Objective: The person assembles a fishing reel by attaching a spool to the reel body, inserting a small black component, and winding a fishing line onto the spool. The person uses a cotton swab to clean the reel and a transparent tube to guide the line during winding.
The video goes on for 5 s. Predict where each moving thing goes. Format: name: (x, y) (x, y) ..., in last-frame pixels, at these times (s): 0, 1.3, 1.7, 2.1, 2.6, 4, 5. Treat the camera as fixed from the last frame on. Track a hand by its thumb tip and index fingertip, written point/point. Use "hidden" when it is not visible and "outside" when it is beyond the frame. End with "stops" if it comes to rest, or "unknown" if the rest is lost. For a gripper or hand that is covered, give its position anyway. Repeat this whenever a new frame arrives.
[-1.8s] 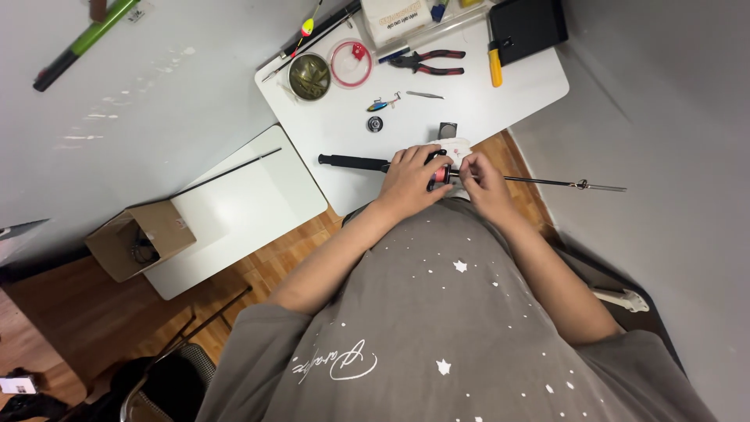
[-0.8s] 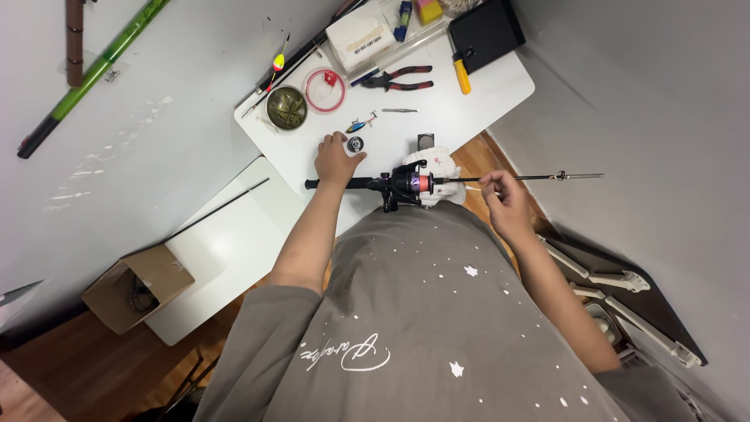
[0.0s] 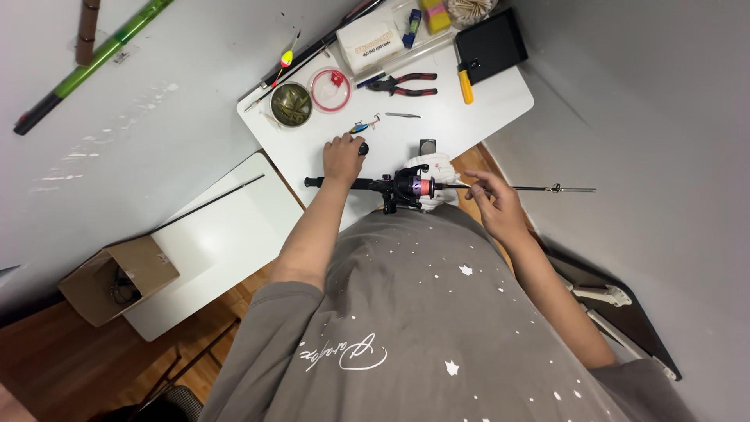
small round black reel drag knob: (362, 149) (501, 178) (491, 175) (479, 174) (474, 174) (449, 176) (450, 180)
wooden cotton swab: (471, 189) (499, 167) (493, 173) (486, 176) (485, 171) (491, 162) (482, 171)
left hand: (361, 160)/(361, 143) (471, 186)/(470, 148) (469, 182)/(462, 153) (464, 182)/(454, 157) (468, 185)/(472, 152) (443, 181)/(452, 165) (469, 177)/(467, 172)
right hand: (474, 187)/(467, 174) (497, 169)/(512, 166) (492, 173)/(507, 170) (484, 178)/(501, 173) (494, 173)/(509, 171) (507, 165)/(516, 164) (493, 172)/(503, 170)

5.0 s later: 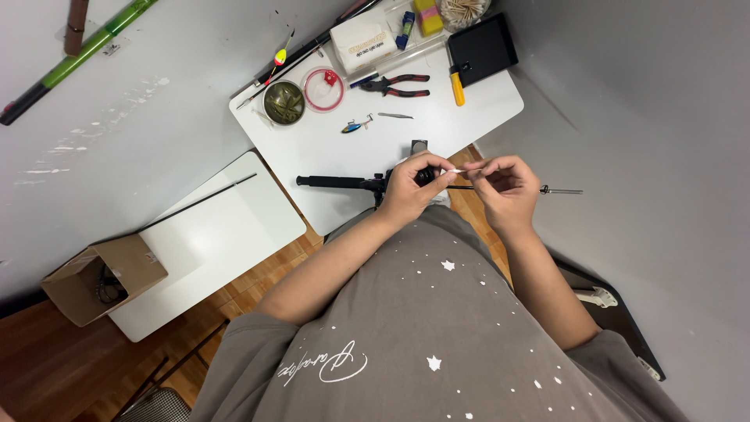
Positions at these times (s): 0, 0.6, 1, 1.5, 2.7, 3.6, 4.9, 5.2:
small round black reel drag knob: (425, 175) (429, 183) (428, 180) (429, 178) (454, 162) (448, 164) (460, 170) (460, 168)
wooden cotton swab: (465, 171) (475, 168) (473, 170) (473, 170) (480, 168) (472, 176) (481, 163) (480, 162)
left hand: (453, 176)/(451, 171) (456, 184)/(460, 171) (455, 175)/(455, 167) (458, 176)/(457, 165) (455, 175)/(456, 140) (457, 181)/(450, 154) (459, 183)/(465, 144) (457, 183)/(463, 144)

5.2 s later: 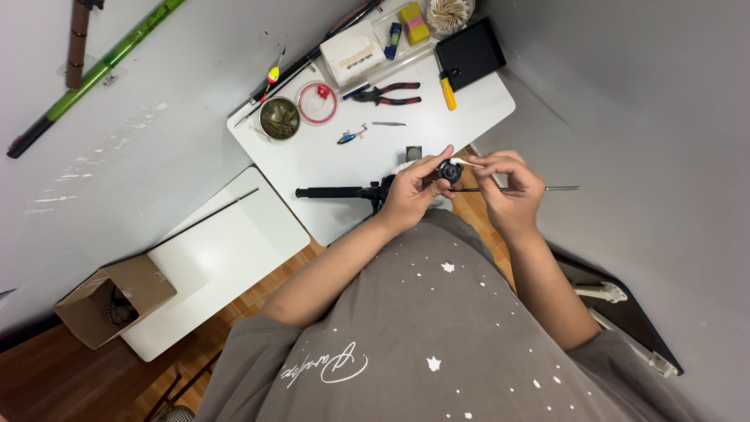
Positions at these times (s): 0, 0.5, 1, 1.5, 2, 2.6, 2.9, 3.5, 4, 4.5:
small round black reel drag knob: (450, 170) (450, 170) (442, 170) (438, 169) (442, 170) (448, 177) (448, 174) (440, 170) stops
wooden cotton swab: (469, 163) (468, 166) (465, 170) (461, 179) (461, 177) (465, 169) (466, 168) (465, 172) (460, 172) (461, 177)
left hand: (447, 185)/(452, 146) (450, 185)/(453, 146) (447, 184)/(442, 157) (449, 183)/(438, 157) (450, 186)/(445, 152) (451, 193)/(451, 158) (452, 192)/(451, 156) (436, 181)/(443, 153) (444, 185)/(428, 160) (446, 183)/(435, 161)
right hand: (476, 169)/(481, 174) (478, 175)/(480, 178) (475, 180)/(475, 183) (468, 186)/(473, 189) (471, 183)/(476, 187) (473, 175)/(475, 180) (477, 176)/(480, 180) (469, 185)/(473, 188) (464, 185)/(469, 187) (472, 181)/(475, 184)

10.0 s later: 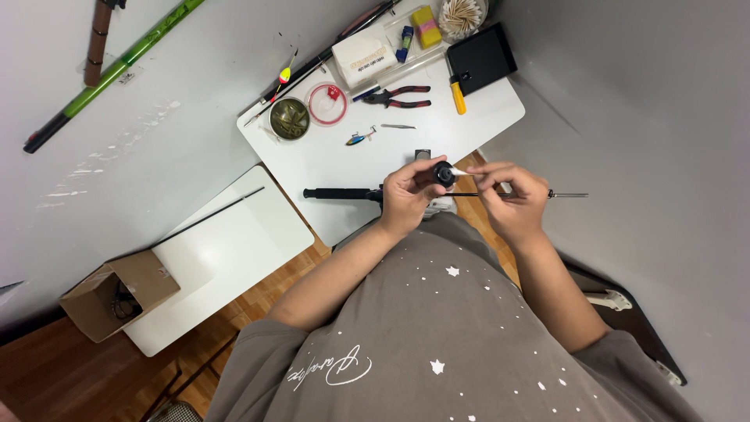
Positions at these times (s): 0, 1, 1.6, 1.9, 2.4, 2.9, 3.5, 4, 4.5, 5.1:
wooden cotton swab: (469, 173) (463, 174) (467, 171) (465, 174) (465, 164) (465, 159) (457, 171) (459, 165) (467, 159) (459, 163)
left hand: (443, 190)/(443, 160) (452, 191)/(440, 169) (449, 190)/(442, 166) (448, 189)/(439, 163) (446, 186)/(436, 159) (450, 180)/(444, 149) (449, 181)/(433, 159) (451, 185)/(435, 162) (448, 175)/(437, 147) (454, 179)/(441, 152)
right hand: (481, 179)/(485, 186) (475, 178)/(479, 184) (479, 176)/(483, 181) (479, 177)/(483, 183) (479, 169)/(482, 174) (477, 166)/(479, 170) (468, 176)/(463, 162) (466, 174)/(464, 164) (477, 168)/(475, 156) (469, 171)/(462, 160)

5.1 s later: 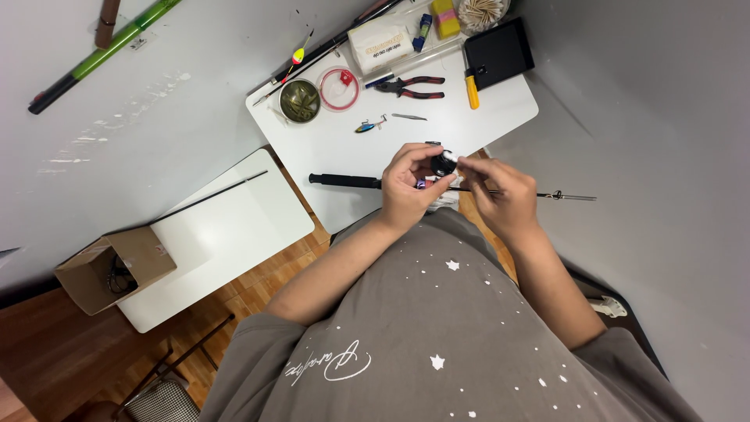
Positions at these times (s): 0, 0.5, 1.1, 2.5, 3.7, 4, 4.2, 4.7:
left hand: (452, 178)/(442, 150) (449, 177)/(433, 154) (439, 174)/(441, 137) (427, 161)/(439, 147) (460, 178)/(463, 165) (457, 178)/(456, 171) (453, 178)/(452, 172) (451, 172)/(445, 162)
right hand: (468, 171)/(462, 159) (465, 171)/(459, 162) (473, 168)/(469, 163) (467, 169)/(465, 162) (474, 173)/(472, 169) stops

